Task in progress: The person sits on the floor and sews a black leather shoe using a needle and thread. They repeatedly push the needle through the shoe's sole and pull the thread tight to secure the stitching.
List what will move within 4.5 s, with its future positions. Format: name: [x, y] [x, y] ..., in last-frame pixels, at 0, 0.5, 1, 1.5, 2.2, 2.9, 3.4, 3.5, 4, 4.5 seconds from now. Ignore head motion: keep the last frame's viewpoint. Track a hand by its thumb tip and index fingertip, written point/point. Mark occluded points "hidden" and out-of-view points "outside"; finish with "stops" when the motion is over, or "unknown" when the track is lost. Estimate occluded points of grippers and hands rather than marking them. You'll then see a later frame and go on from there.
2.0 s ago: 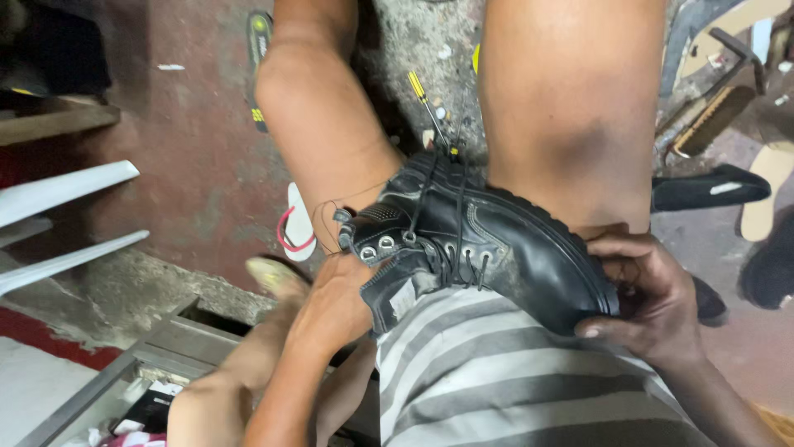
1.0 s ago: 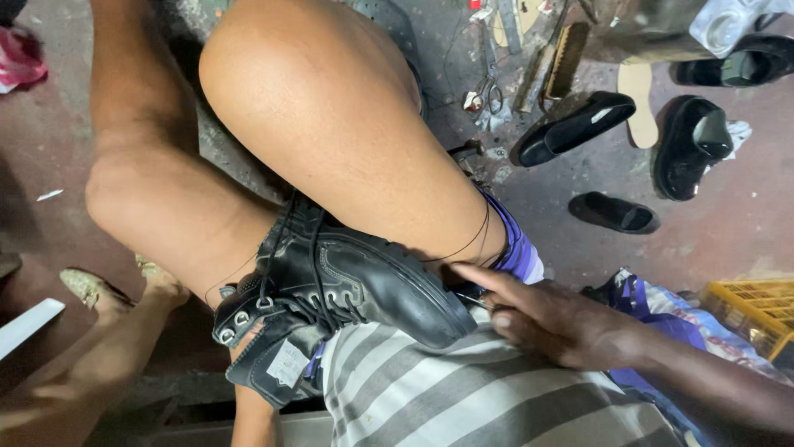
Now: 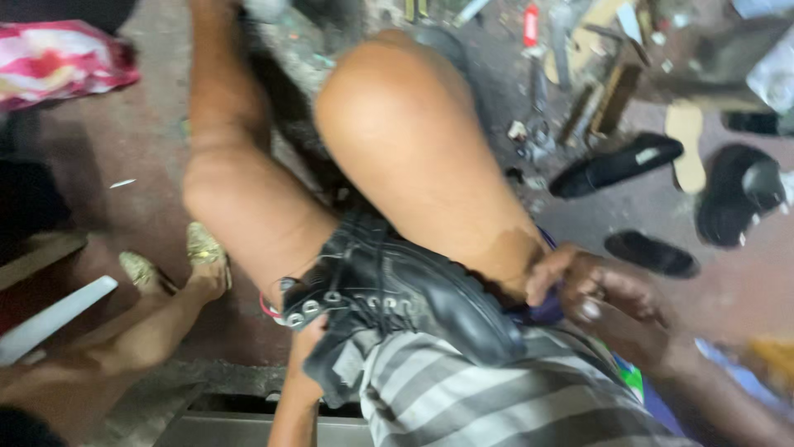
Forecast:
black leather boot: [397, 292] [391, 305] [369, 309] [339, 304] [369, 328] [363, 332] [372, 293] [373, 285] [360, 272] [366, 261]
wooden-handled stitching awl: [588, 305] [552, 306] [521, 307] [510, 277] hidden hidden [478, 367] [477, 363] [473, 348] [501, 296]
black sewing thread: [511, 283] [510, 290] hidden hidden [502, 250] stops
left hand: [357, 334]/[354, 308] [344, 351]/[352, 336] [284, 373]/[296, 342] [490, 390]/[455, 285] outside/[348, 335] outside/[359, 364] [471, 425]/[417, 341] [475, 421]/[421, 337] [488, 400]/[440, 317] [506, 370]/[472, 283]
right hand: [579, 303]/[578, 318] [493, 351]/[507, 353] [480, 317]/[499, 331] [503, 308]/[497, 322] [546, 200]/[529, 193] [607, 183]/[601, 191] [529, 364]/[488, 355] [521, 364]/[481, 355] [552, 361]/[490, 338] [527, 338]/[502, 311]

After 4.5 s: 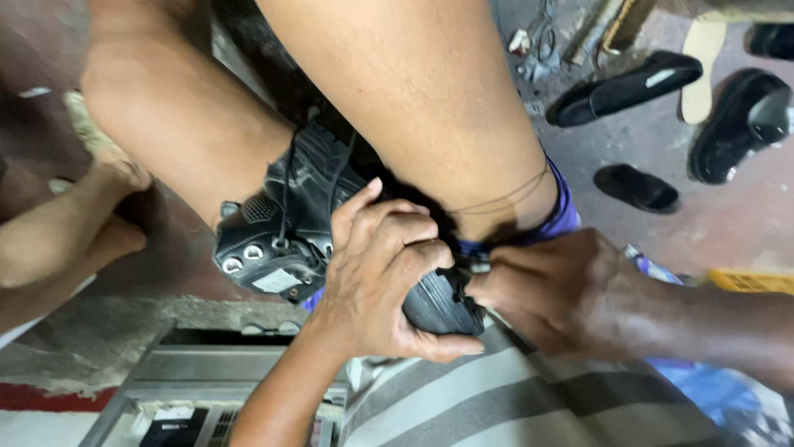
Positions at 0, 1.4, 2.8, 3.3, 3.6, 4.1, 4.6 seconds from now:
black leather boot: [320, 230] [353, 241] [326, 244] [349, 243] [349, 232] [368, 230] [360, 233]
wooden-handled stitching awl: [478, 267] [535, 264] [518, 219] [518, 219] [512, 219] [504, 220] hidden
black sewing thread: [502, 201] [502, 201] [193, 228] [500, 197] [506, 194] [516, 202] [529, 202]
left hand: [480, 351]/[445, 257] [290, 303]/[253, 312] [267, 382]/[258, 377] [344, 289]/[345, 281] [329, 279]/[313, 253] [308, 251]/[293, 229] [308, 254]/[296, 236]
right hand: [504, 315]/[478, 286] [514, 295]/[504, 248] [374, 326]/[392, 299] [353, 368]/[367, 323] [468, 342]/[447, 272] [512, 238]/[503, 215] [513, 261]/[487, 213]

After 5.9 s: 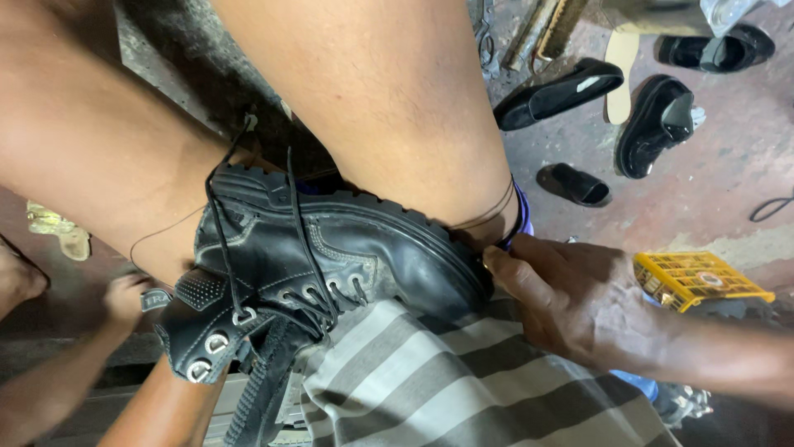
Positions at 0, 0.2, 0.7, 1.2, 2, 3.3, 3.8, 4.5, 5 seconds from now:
black leather boot: [329, 261] [322, 260] [331, 244] [326, 242] [321, 251] [295, 314] outside outside outside
wooden-handled stitching awl: hidden hidden hidden [492, 250] [586, 196] hidden [406, 428] outside outside
black sewing thread: [484, 216] [482, 211] [495, 203] [489, 202] [502, 213] [487, 244] [437, 338] outside outside
left hand: [249, 268]/[236, 248] [249, 264]/[236, 245] [244, 268]/[234, 249] [231, 265]/[222, 244] [209, 333]/[207, 298] [466, 426]/[423, 356] outside outside outside
right hand: [528, 282]/[494, 254] [518, 282]/[485, 255] [521, 262]/[497, 230] [511, 271]/[503, 245] [523, 232]/[593, 198] [508, 356]/[498, 344] outside/[432, 434] outside outside

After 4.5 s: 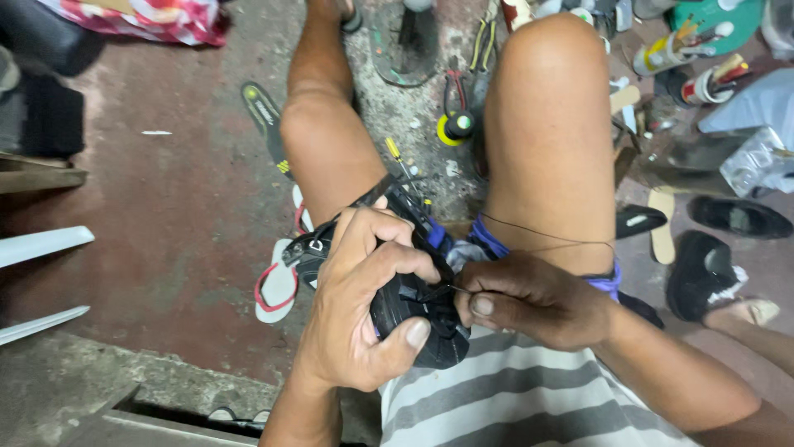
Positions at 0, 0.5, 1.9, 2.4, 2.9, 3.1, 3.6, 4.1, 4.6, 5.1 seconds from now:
black leather boot: [397, 279] [353, 286] [357, 279] [358, 277] [346, 292] [342, 301] [319, 294] [307, 303] [315, 297] [332, 288]
wooden-handled stitching awl: [459, 289] [389, 301] [392, 288] [416, 281] [400, 274] [374, 257] [383, 254] [329, 256] [345, 226] [356, 271]
black sewing thread: [540, 233] [512, 243] [548, 236] [547, 236] [530, 234] [516, 237] [503, 245] [495, 252] [494, 258] [535, 289]
left hand: [431, 337]/[422, 273] [350, 314]/[349, 292] [332, 297]/[325, 284] [337, 300]/[330, 290] [282, 279]/[321, 226] [279, 280]/[322, 225] [229, 265]/[278, 215] [225, 268]/[274, 222] [238, 253]/[283, 221] [259, 244]/[301, 216]
right hand: [479, 303]/[477, 329] [407, 312]/[408, 334] [411, 301]/[393, 298] [398, 296]/[385, 273] [377, 290]/[365, 270] [382, 265]/[365, 262] [354, 277]/[338, 255] [297, 285]/[312, 282] [321, 244]/[323, 247] [396, 290]/[366, 262]

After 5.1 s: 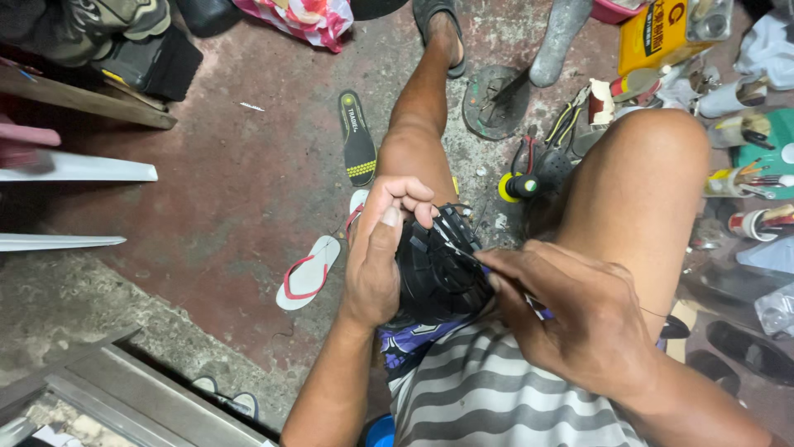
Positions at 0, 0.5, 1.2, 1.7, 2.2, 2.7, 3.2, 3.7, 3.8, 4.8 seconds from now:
black leather boot: [437, 267] [457, 272] [459, 265] [457, 257] [467, 252] [537, 222] [533, 221] [500, 237] [504, 238] [526, 273]
wooden-handled stitching awl: [469, 257] [482, 261] [483, 255] [544, 260] [567, 246] [652, 158] [648, 157] [638, 174] [639, 184] [556, 290]
black sewing thread: [651, 313] [639, 299] [625, 282] [654, 302] [538, 231] hidden hidden hidden hidden [696, 280]
left hand: [392, 207]/[425, 197] [418, 211]/[449, 197] [415, 207]/[447, 188] [396, 198]/[430, 181] [308, 218]/[315, 200] [378, 251]/[378, 240] [410, 265]/[398, 254] [328, 283]/[328, 284] [286, 288]/[283, 298] [545, 319]/[523, 239]
right hand: [498, 286]/[486, 251] [513, 300]/[502, 262] [480, 274]/[472, 225] [491, 357]/[501, 210] [515, 309]/[521, 189] [667, 215]/[618, 168] [651, 219]/[611, 168] [611, 240]/[587, 177] [617, 242]/[589, 181] [575, 266]/[509, 265]

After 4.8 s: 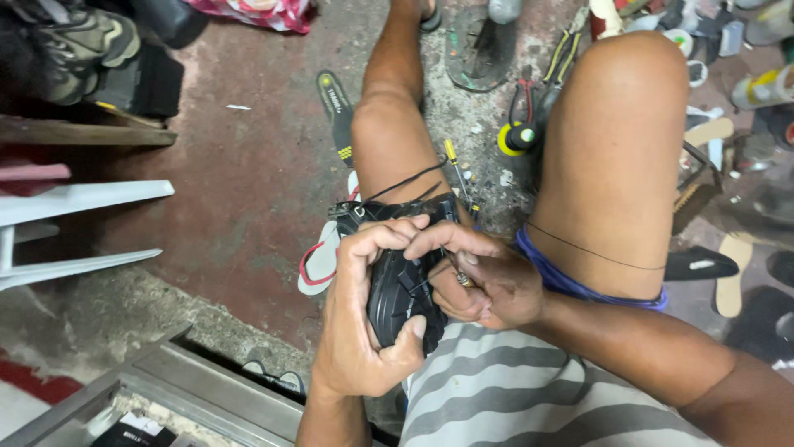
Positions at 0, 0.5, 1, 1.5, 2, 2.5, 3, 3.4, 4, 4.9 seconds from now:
black leather boot: [399, 273] [396, 274] [397, 272] [387, 273] [374, 272] [371, 278] [383, 269] [394, 291] stops
wooden-handled stitching awl: [462, 278] [403, 266] [380, 268] [393, 281] [420, 271] [428, 268] [454, 262] [439, 252] [440, 241] [437, 255]
black sewing thread: [593, 252] [593, 252] [589, 253] [579, 254] [568, 258] [556, 263] [610, 280] [591, 281] [589, 272] [583, 268]
left hand: [423, 317]/[395, 238] [393, 309]/[374, 281] [384, 295]/[373, 282] [345, 281]/[342, 277] [331, 278]/[336, 276] [346, 275]/[350, 278] [353, 264]/[357, 267] [373, 265]/[374, 267] [378, 267]/[380, 268] [373, 261]/[375, 246]
right hand: [472, 251]/[418, 257] [420, 266]/[369, 245] [404, 274]/[357, 252] [416, 291]/[370, 231] [394, 293]/[379, 270] [412, 290]/[417, 280] [429, 288]/[437, 290] [403, 268]/[403, 260] [397, 269]/[405, 258] [392, 252]/[409, 246]

